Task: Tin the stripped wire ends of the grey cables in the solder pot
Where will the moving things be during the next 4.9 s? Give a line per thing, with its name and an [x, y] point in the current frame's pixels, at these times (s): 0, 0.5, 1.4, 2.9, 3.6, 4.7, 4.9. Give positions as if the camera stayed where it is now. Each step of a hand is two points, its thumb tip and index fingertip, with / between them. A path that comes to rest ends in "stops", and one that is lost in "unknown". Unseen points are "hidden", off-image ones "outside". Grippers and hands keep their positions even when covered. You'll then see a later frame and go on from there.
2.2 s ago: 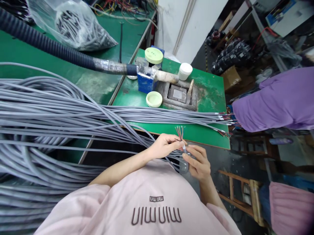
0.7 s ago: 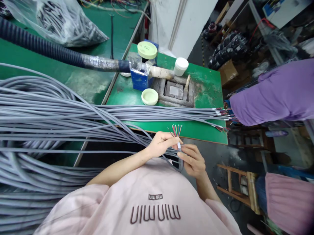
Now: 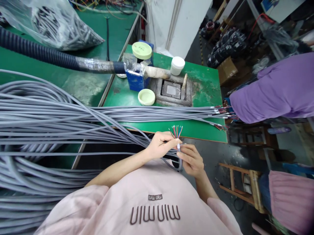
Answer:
grey cable with stripped wire ends: [179, 151] [181, 150] [180, 150] [190, 122] hidden hidden hidden
grey cable with stripped wire ends: hidden hidden hidden hidden [183, 138] [175, 140] [174, 140]
left hand: [181, 139]/[179, 150] [183, 139]/[180, 148] [181, 139]/[180, 148] [189, 125]/[189, 121] [178, 134]/[178, 131] [169, 127]/[167, 127] [168, 128]/[166, 128]
right hand: [184, 157]/[176, 155] [185, 158]/[179, 154] [185, 158]/[179, 154] [214, 132]/[204, 125] [188, 147]/[189, 153] [172, 141]/[170, 149] [171, 142]/[169, 150]

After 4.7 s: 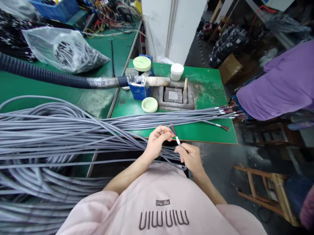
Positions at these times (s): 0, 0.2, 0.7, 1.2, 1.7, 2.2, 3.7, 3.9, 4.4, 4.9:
grey cable with stripped wire ends: [180, 145] [178, 145] [178, 145] [178, 145] [177, 144] [177, 145] [180, 150] [183, 156] [183, 158] [182, 164]
left hand: [171, 132]/[170, 132] [171, 133]/[170, 134] [173, 134]/[172, 135] [172, 134]/[170, 136] [174, 135]/[172, 133] [175, 136]/[171, 137] [180, 142]/[179, 143] [177, 143]/[179, 144] [176, 145]/[175, 149] [180, 150]/[177, 150]
right hand: [177, 146]/[176, 154] [176, 147]/[175, 155] [176, 146]/[174, 154] [175, 145]/[173, 153] [174, 146]/[174, 155] [176, 146]/[173, 153] [181, 148]/[175, 148] [178, 145]/[175, 146] [179, 145]/[179, 147] [181, 153]/[178, 153]

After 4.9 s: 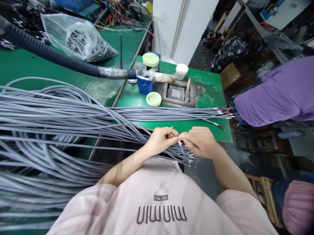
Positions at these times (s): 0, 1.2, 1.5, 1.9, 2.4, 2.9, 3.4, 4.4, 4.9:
grey cable with stripped wire ends: [183, 150] [182, 156] [181, 151] [181, 147] [182, 147] [182, 147] [181, 146] [182, 142] [179, 140]
left hand: [181, 138]/[178, 139] [179, 146]/[175, 148] [180, 141]/[177, 142] [178, 136]/[176, 137] [179, 138]/[172, 140] [177, 139]/[171, 142] [180, 137]/[176, 139] [177, 126]/[175, 130] [171, 123]/[170, 128]
right hand: [183, 139]/[180, 140] [180, 143]/[180, 146] [182, 143]/[180, 144] [182, 137]/[178, 138] [180, 134]/[178, 138] [177, 135]/[179, 139] [180, 131]/[178, 134] [179, 128]/[178, 128] [175, 125]/[176, 127]

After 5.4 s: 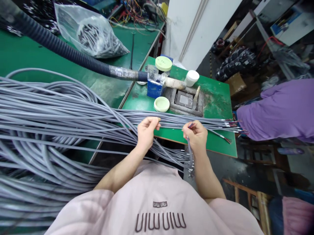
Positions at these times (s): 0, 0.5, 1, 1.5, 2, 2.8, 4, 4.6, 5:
grey cable with stripped wire ends: [190, 150] [192, 128] [188, 124] [201, 121] [201, 120] [201, 120] [192, 155] [189, 153] [189, 153]
left hand: [159, 118]/[160, 122] [162, 126]/[162, 127] [162, 127]/[162, 128] [162, 126]/[162, 127] [162, 126]/[162, 127] [163, 126]/[162, 127] [182, 138]/[182, 136] [184, 132]/[181, 135] [184, 131]/[180, 137]
right hand: [183, 127]/[187, 129] [168, 102]/[171, 102] [164, 102]/[164, 101] [184, 97]/[187, 95] [190, 99]/[192, 97] [190, 99]/[191, 97] [184, 131]/[189, 133] [184, 132]/[188, 129] [183, 133]/[187, 127]

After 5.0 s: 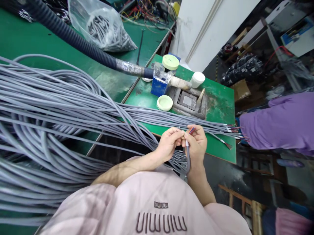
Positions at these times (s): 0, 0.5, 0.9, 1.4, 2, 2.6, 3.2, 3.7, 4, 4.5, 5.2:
grey cable with stripped wire ends: [188, 154] [188, 157] [185, 148] [184, 158] [178, 158] [179, 157] [176, 163] [174, 154] [208, 131] [198, 105] [193, 106]
left hand: [186, 132]/[181, 137] [187, 137]/[184, 137] [182, 133]/[184, 133] [184, 143]/[184, 143] [178, 144]/[176, 142] [181, 146]/[178, 144] [176, 147]/[177, 150] [169, 131]/[170, 136] [168, 125]/[169, 123] [161, 124]/[162, 123] [160, 125]/[161, 123]
right hand: [184, 133]/[188, 128] [186, 139]/[188, 128] [183, 137]/[188, 127] [180, 130]/[178, 132] [184, 130]/[182, 134] [177, 130]/[177, 132] [171, 130]/[172, 134] [175, 144]/[168, 140] [191, 117]/[186, 110] [177, 88]/[173, 91] [171, 90]/[169, 93]

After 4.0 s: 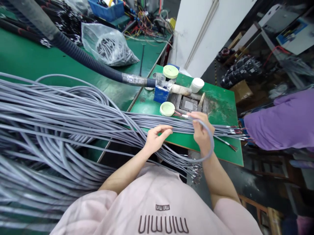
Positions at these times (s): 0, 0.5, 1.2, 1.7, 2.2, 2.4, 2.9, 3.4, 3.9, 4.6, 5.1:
grey cable with stripped wire ends: [210, 134] [199, 110] [194, 111] [213, 108] [208, 107] [207, 107] [215, 111] [187, 155] [187, 163] [189, 169] [190, 168]
left hand: [172, 130]/[172, 128] [165, 130]/[166, 128] [164, 130]/[165, 128] [164, 130]/[164, 128] [164, 129]/[164, 128] [164, 130]/[165, 128] [164, 130]/[165, 128] [178, 138]/[183, 137] [179, 143]/[183, 148] [184, 143]/[179, 152] [187, 139]/[184, 149]
right hand: [193, 121]/[188, 115] [178, 95]/[174, 98] [173, 97]/[171, 100] [199, 94]/[196, 95] [198, 94]/[196, 95] [197, 94]/[195, 96] [203, 97]/[200, 98] [183, 150]/[179, 147] [183, 160]/[179, 157] [182, 163]/[181, 156] [185, 165]/[185, 157]

